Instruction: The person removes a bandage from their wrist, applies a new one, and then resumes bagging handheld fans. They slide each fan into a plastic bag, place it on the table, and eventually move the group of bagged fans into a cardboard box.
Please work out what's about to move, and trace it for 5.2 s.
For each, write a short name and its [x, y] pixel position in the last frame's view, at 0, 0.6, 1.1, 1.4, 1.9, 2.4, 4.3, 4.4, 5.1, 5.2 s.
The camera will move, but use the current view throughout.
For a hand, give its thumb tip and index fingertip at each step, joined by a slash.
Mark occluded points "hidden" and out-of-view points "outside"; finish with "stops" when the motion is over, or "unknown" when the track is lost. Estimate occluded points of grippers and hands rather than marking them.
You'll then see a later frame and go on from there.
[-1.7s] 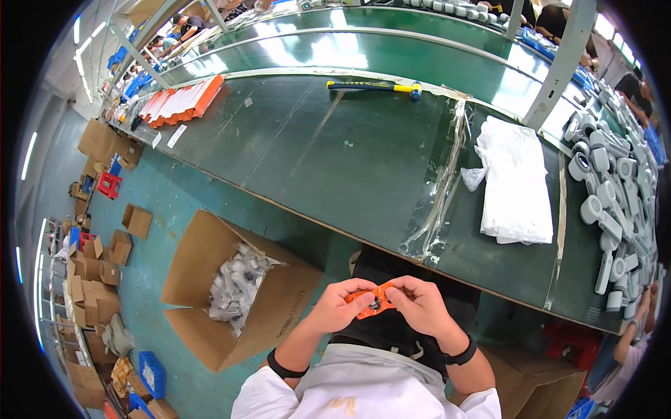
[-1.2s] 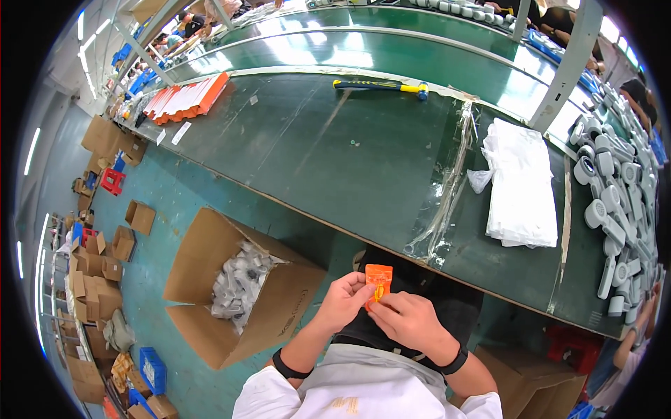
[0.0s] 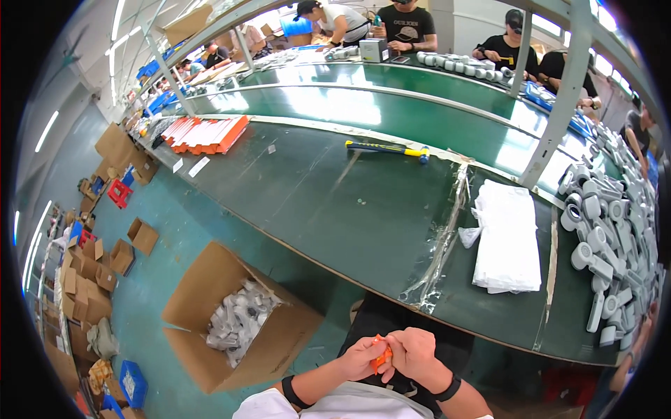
small orange packet: [381, 356] [384, 337] [380, 327] [384, 333] [381, 336] [403, 329] [421, 403] [423, 403] [410, 356] [411, 363]
left hand: [377, 342]/[386, 357] [377, 344]/[400, 327] [370, 334]/[404, 328] [377, 340]/[406, 343] [385, 344]/[405, 342] [403, 344]/[406, 340] [420, 416]/[434, 407] [419, 418]/[434, 408] [399, 360]/[409, 324] [403, 372]/[422, 345]
right hand: [385, 340]/[388, 341] [376, 352]/[382, 344] [381, 351]/[385, 348] [385, 352]/[389, 352] [385, 352]/[394, 348] [422, 320]/[422, 325] [453, 307]/[457, 309] [452, 307]/[456, 309] [413, 365]/[410, 362] [421, 367]/[415, 366]

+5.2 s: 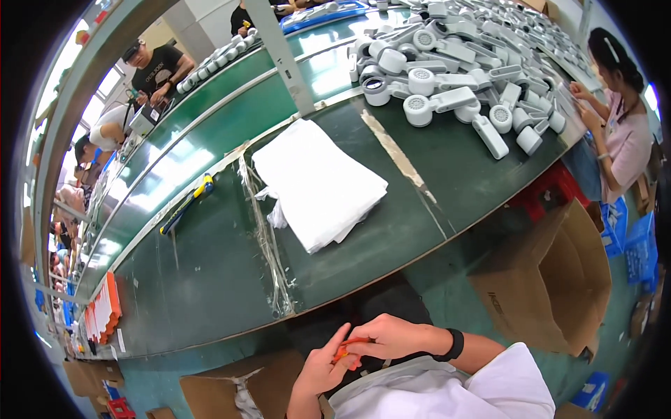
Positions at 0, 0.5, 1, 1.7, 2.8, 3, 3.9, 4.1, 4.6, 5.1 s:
small orange packet: [347, 349] [439, 267] hidden hidden hidden hidden hidden hidden hidden hidden
white handheld fan: [435, 105] [435, 105] [435, 105] [435, 105] [430, 109] [423, 105] [472, 163] [400, 187] [365, 181] [377, 188]
left hand: [353, 356]/[345, 324] [279, 341]/[261, 317] [244, 308]/[236, 297] [245, 304]/[239, 294] [338, 223]/[333, 214] [333, 219]/[329, 215] [327, 208]/[326, 203] [328, 206]/[327, 202] [320, 200]/[324, 200] [323, 198]/[326, 193]
right hand: [351, 350]/[352, 349] [440, 262]/[438, 263] [421, 258]/[418, 246] [474, 150]/[482, 130] [442, 113]/[436, 100] [438, 125]/[438, 105] [445, 185]/[453, 173] [373, 218]/[386, 199] [344, 207]/[355, 192] [358, 211]/[370, 196]

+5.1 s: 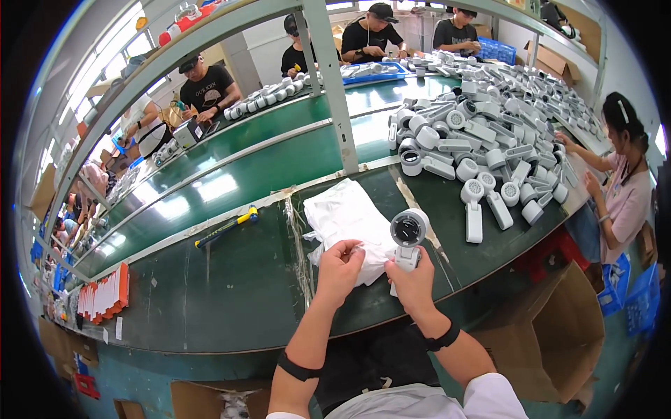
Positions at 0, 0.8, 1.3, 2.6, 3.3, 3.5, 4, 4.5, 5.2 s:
white handheld fan: [407, 244] [386, 283] [391, 276] [388, 253] [318, 282] [285, 294] [209, 272] [211, 282] [211, 282]
clear plastic bag: [354, 239] [359, 234] [359, 236] [379, 236] [307, 277] [286, 289] [212, 268] [211, 280] [211, 280]
left hand: [362, 246]/[363, 243] [358, 252]/[360, 249] [358, 253]/[364, 251] [370, 272]/[369, 264] [327, 285]/[331, 276] [286, 290]/[294, 281] [218, 290]/[197, 280] [265, 309]/[246, 297] [344, 290]/[335, 272]
right hand: [388, 260]/[398, 250] [386, 287]/[380, 264] [390, 278]/[390, 259] [387, 257]/[391, 239] [340, 278]/[329, 266] [332, 286]/[329, 279] [338, 307]/[341, 304] [361, 310]/[362, 310] [472, 234]/[476, 217]

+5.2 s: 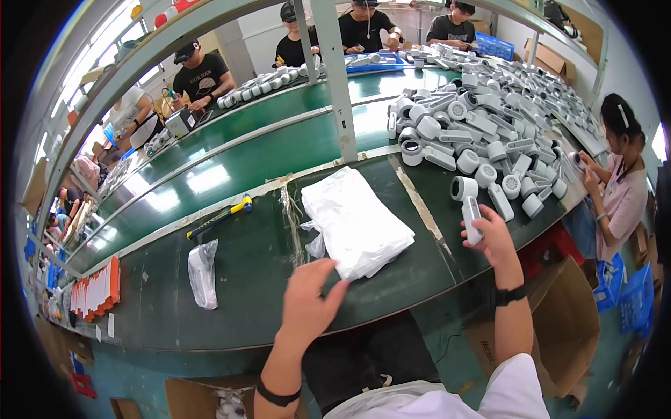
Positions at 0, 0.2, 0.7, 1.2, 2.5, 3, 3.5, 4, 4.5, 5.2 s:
white handheld fan: [469, 207] [471, 234] [429, 255] [417, 252] [418, 244] [428, 248] [421, 240] [427, 288] [399, 278] [397, 255]
clear plastic bag: hidden hidden hidden hidden [358, 235] [358, 235] [363, 238] [365, 237] [369, 236] [397, 253]
left hand: [344, 284]/[334, 265] [368, 261]/[364, 254] [361, 253]/[360, 250] [358, 248]/[359, 241] [375, 258]/[372, 252] [375, 259]/[370, 254] [367, 251]/[366, 250] [375, 254]/[374, 252] [362, 260]/[363, 258] [404, 314]/[407, 306]
right hand: [473, 226]/[476, 209] [458, 269]/[452, 231] [415, 280]/[413, 264] [398, 273]/[400, 261] [392, 270]/[401, 256] [403, 267]/[416, 255] [396, 259]/[406, 250] [426, 299]/[425, 279] [402, 290]/[399, 257] [396, 266]/[419, 232]

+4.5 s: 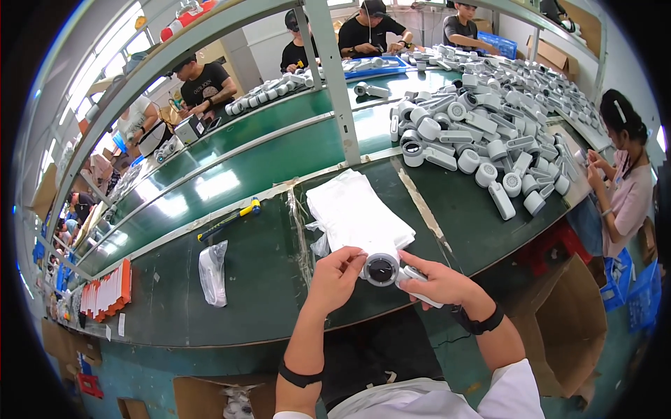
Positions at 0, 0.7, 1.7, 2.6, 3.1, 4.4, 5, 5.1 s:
white handheld fan: [398, 275] [397, 253] [236, 302] [211, 276] stops
white handheld fan: [496, 192] [496, 192] [496, 192] [496, 192] [494, 190] [408, 247] [390, 283] [388, 282]
clear plastic bag: [369, 235] [395, 251] [240, 303] [212, 274] stops
left hand: [362, 258]/[364, 256] [403, 310]/[406, 302] [250, 316]/[238, 300] [242, 304]/[231, 293] [285, 306]/[277, 296] [359, 243]/[363, 234] [354, 254]/[357, 236] [353, 254]/[356, 237]
right hand: [401, 287]/[399, 255] [395, 264]/[417, 230] [366, 309]/[369, 309] [364, 306]/[367, 305] [495, 208]/[506, 193] [399, 266]/[403, 259] [400, 293]/[401, 255] [399, 293]/[400, 254]

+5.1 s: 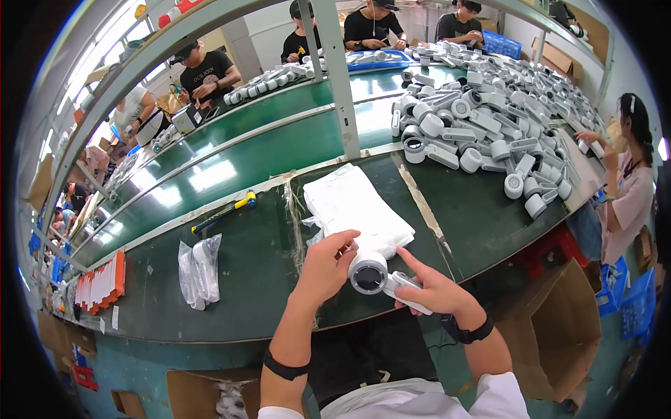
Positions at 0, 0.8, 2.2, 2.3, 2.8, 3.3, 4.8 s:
white handheld fan: [388, 282] [399, 275] [388, 264] [394, 262] [382, 266] [378, 276] [298, 281]
clear plastic bag: [362, 225] [363, 232] [384, 262] [393, 259] [378, 259] [381, 279] [306, 279]
left hand: [353, 252]/[357, 234] [353, 269]/[353, 255] [400, 319]/[414, 313] [400, 316]/[410, 308] [388, 281]/[385, 281] [363, 286]/[354, 265] [294, 291]/[305, 281]
right hand: [398, 293]/[400, 253] [407, 286]/[402, 252] [395, 279]/[411, 241] [398, 275]/[414, 242] [390, 283]/[416, 239] [392, 275]/[390, 253] [331, 343]/[328, 341]

